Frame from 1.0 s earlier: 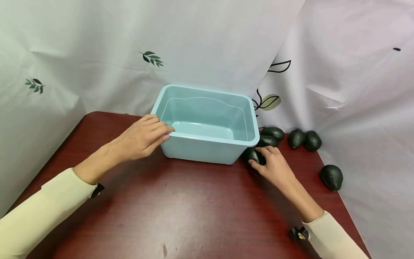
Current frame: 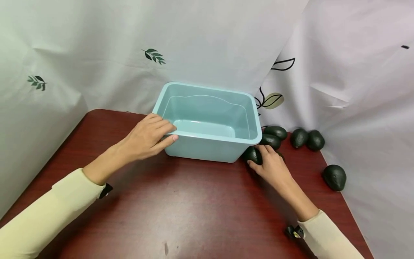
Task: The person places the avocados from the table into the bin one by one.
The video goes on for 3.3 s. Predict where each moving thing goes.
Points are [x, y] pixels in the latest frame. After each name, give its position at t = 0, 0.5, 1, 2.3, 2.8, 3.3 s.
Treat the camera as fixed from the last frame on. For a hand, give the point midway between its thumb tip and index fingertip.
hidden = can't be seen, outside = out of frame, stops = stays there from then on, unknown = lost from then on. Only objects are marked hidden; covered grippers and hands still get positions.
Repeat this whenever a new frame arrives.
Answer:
dark green avocado: [252, 155] [253, 155] [257, 153] [278, 122] [272, 115] [250, 116]
right hand: [252, 154] [251, 154] [255, 152] [278, 120] [272, 112] [249, 114]

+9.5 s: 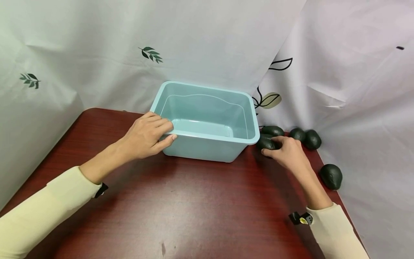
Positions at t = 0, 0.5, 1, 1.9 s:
dark green avocado: [267, 145] [270, 134] [275, 124] [264, 108]
right hand: [266, 145] [270, 134] [275, 124] [262, 108]

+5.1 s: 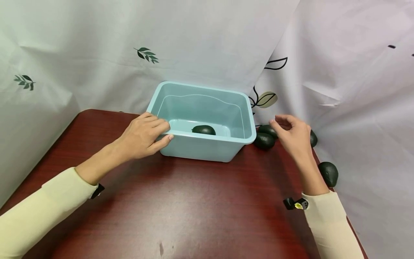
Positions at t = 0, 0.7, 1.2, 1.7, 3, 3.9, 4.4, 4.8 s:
dark green avocado: [264, 141] [264, 141] [264, 141] [263, 140] [263, 138] [263, 138] [266, 135] [269, 128]
right hand: [271, 118] [266, 129] [265, 132] [263, 136] [264, 139] [262, 139] [265, 137] [268, 129]

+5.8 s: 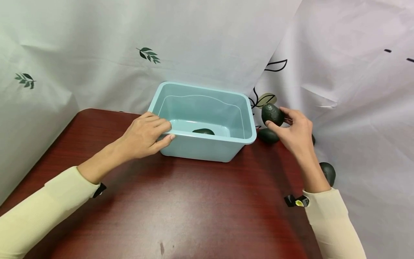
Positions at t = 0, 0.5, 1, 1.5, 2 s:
dark green avocado: [272, 115] [267, 111] [261, 110] [251, 111] [242, 115]
right hand: [272, 114] [268, 111] [261, 109] [251, 111] [243, 114]

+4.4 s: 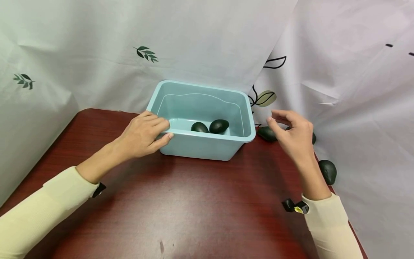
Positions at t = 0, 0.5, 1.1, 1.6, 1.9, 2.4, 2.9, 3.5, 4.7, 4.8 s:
dark green avocado: [327, 172] [327, 172] [327, 172] [327, 172] [327, 172] [323, 173] [313, 171] [300, 157] [292, 132] [290, 132]

